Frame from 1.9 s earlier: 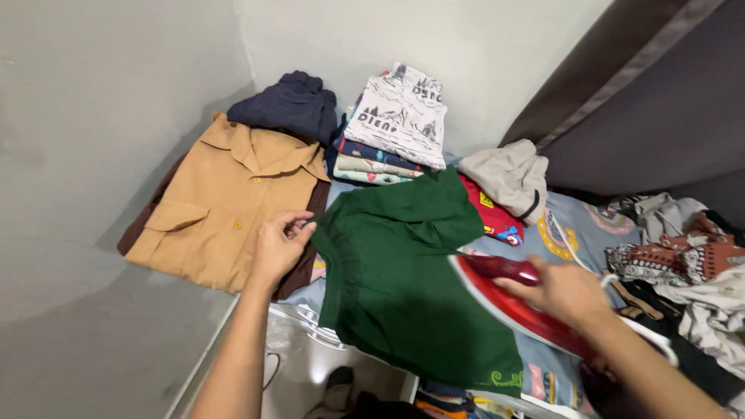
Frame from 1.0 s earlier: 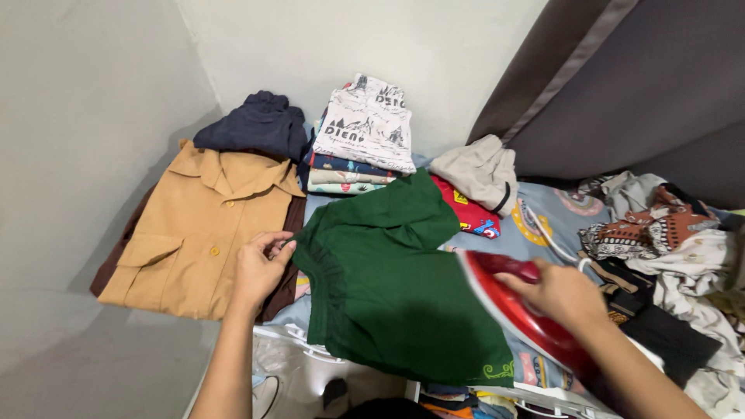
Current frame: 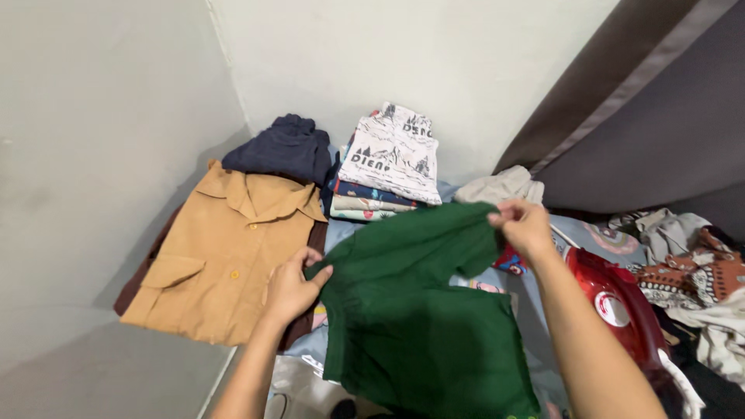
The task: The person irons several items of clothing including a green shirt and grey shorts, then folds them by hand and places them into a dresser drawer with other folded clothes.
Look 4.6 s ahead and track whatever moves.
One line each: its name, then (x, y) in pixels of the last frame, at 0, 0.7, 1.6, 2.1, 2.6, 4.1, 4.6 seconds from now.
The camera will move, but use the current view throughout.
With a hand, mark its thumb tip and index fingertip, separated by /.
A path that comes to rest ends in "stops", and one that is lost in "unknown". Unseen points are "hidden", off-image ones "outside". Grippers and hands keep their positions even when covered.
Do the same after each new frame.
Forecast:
red clothes iron: (611, 308) (611, 308) (611, 308) (611, 308) (611, 308) (611, 308) (596, 319)
green shorts: (421, 303) (397, 299) (409, 284) (406, 304) (414, 295) (420, 314) (419, 328)
left hand: (328, 272)/(315, 263) (323, 373)/(332, 354) (348, 310)/(331, 286) (334, 337)/(325, 318) (337, 331)/(324, 317) (342, 342)/(357, 322) (333, 341)/(293, 329)
right hand: (490, 217)/(496, 207) (502, 410)/(496, 383) (498, 295)/(502, 287) (504, 328)/(509, 319) (504, 273)/(507, 273) (518, 293)/(534, 283) (589, 277)/(611, 279)

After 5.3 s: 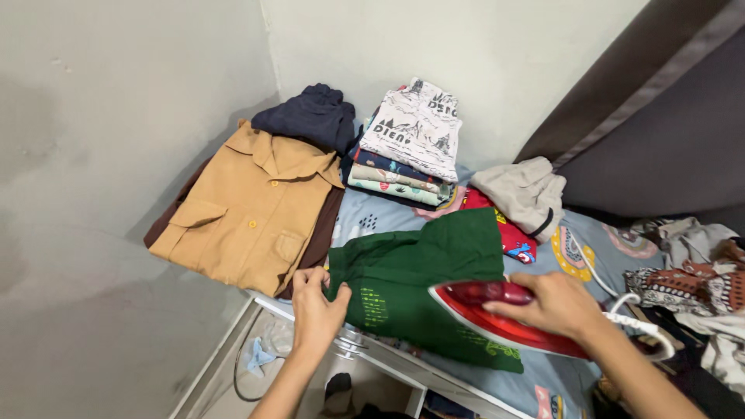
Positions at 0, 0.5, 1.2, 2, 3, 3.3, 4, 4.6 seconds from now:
red clothes iron: (510, 317) (458, 296) (414, 300) (397, 315) (493, 314) (468, 278) (481, 270) (614, 315)
green shorts: (421, 285) (403, 293) (419, 283) (413, 271) (411, 288) (425, 299) (427, 287) (434, 287)
left hand: (343, 285)/(327, 285) (345, 286)/(328, 281) (337, 282)/(325, 280) (334, 278)/(325, 272) (341, 282)/(326, 263) (383, 242)/(373, 229) (378, 238)/(370, 238) (377, 236)/(368, 236)
right hand: (490, 308)/(508, 287) (428, 268)/(456, 273) (388, 256)/(416, 257) (382, 260)/(415, 271) (481, 277)/(518, 271) (451, 245)/(484, 240) (459, 239)/(488, 236) (597, 273)/(633, 283)

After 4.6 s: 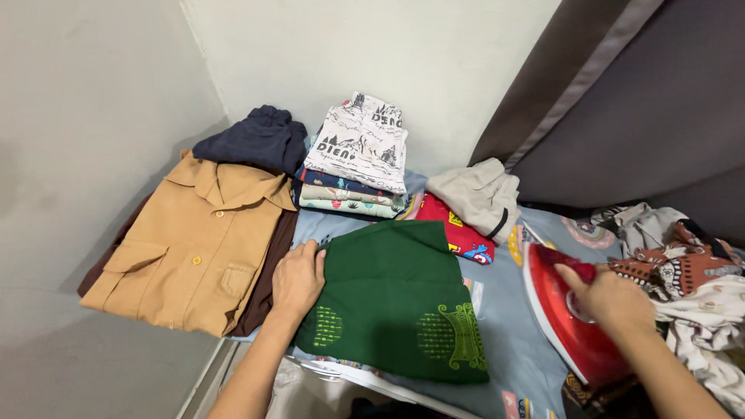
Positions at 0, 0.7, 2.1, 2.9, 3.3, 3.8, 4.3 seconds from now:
red clothes iron: (576, 312) (583, 305) (583, 305) (583, 305) (583, 305) (575, 297) (495, 304)
green shorts: (390, 300) (390, 300) (385, 325) (381, 317) (394, 315) (405, 292) (397, 308)
left hand: (323, 253)/(314, 254) (318, 254)/(308, 255) (279, 325)/(299, 309) (308, 316)/(294, 306) (314, 316)/(318, 284) (324, 308)/(335, 274) (327, 305)/(311, 281)
right hand: (556, 268)/(594, 275) (470, 226)/(457, 209) (469, 363)/(457, 348) (443, 306)/(454, 290) (470, 296)/(494, 275) (568, 268)/(609, 271) (483, 276)/(504, 262)

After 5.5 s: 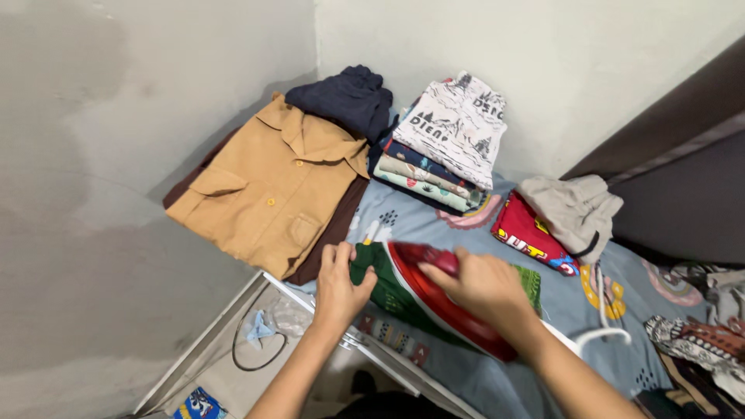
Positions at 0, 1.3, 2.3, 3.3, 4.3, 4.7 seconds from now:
red clothes iron: (449, 298) (560, 316) (684, 344) stops
green shorts: (421, 297) (459, 296) (495, 291) (483, 282) (488, 273) (491, 264)
left hand: (370, 268)/(353, 255) (394, 274)/(382, 248) (449, 289)/(448, 254) (437, 262)/(420, 255) (483, 265)/(466, 233) (473, 252)/(455, 225)
right hand: (424, 272)/(458, 272) (542, 272)/(580, 289) (417, 298)/(436, 276) (451, 320)/(503, 302) (516, 264)/(511, 270) (458, 279)/(482, 247)

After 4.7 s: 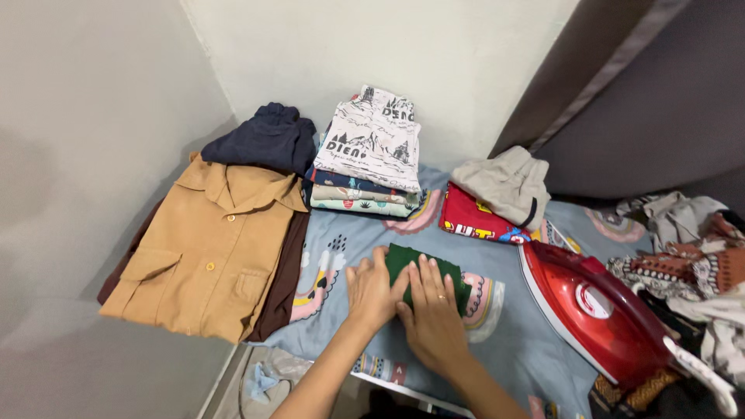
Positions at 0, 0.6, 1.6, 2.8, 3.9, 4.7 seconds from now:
green shorts: (425, 279) (420, 286) (420, 286) (425, 171) (378, 122) (372, 150)
black pants with gold patterned cuffs: (658, 398) (658, 398) (658, 398) (658, 398) (658, 398) (692, 405)
left hand: (409, 270)/(387, 249) (404, 277)/(411, 249) (414, 290)/(414, 256) (398, 164)/(392, 154) (378, 124)/(379, 105) (427, 301)/(431, 290)
right hand: (399, 303)/(414, 265) (384, 321)/(410, 270) (431, 268)/(436, 249) (445, 181)/(483, 144) (546, 194)/(544, 166) outside

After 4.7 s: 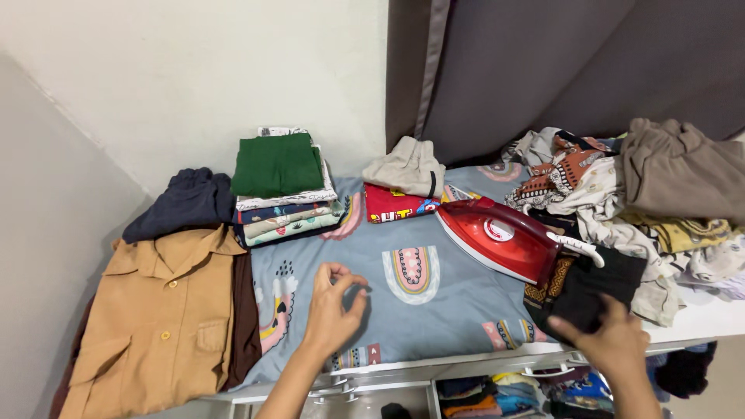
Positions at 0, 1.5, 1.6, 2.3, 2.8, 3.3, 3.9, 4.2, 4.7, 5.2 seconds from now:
black pants with gold patterned cuffs: (588, 289) (364, 298) (351, 300) (351, 303) (334, 277) (316, 299) (309, 307) (300, 312) (302, 302) (302, 317)
left hand: (362, 296)/(362, 285) (327, 309)/(330, 291) (318, 310)/(310, 288) (311, 274)/(307, 259) (232, 263)/(250, 262) (218, 294)/(219, 309) (217, 311)/(208, 322) (194, 300)/(196, 309) (205, 312)/(201, 296) (194, 326)/(200, 317)
right hand: (553, 326)/(607, 302) (403, 262)/(395, 247) (405, 257)/(398, 243) (378, 301)/(371, 263) (414, 228)/(413, 207) (387, 268)/(372, 256) (389, 293)/(388, 270) (378, 294)/(370, 265) (363, 221)/(367, 213) (384, 278)/(371, 246)

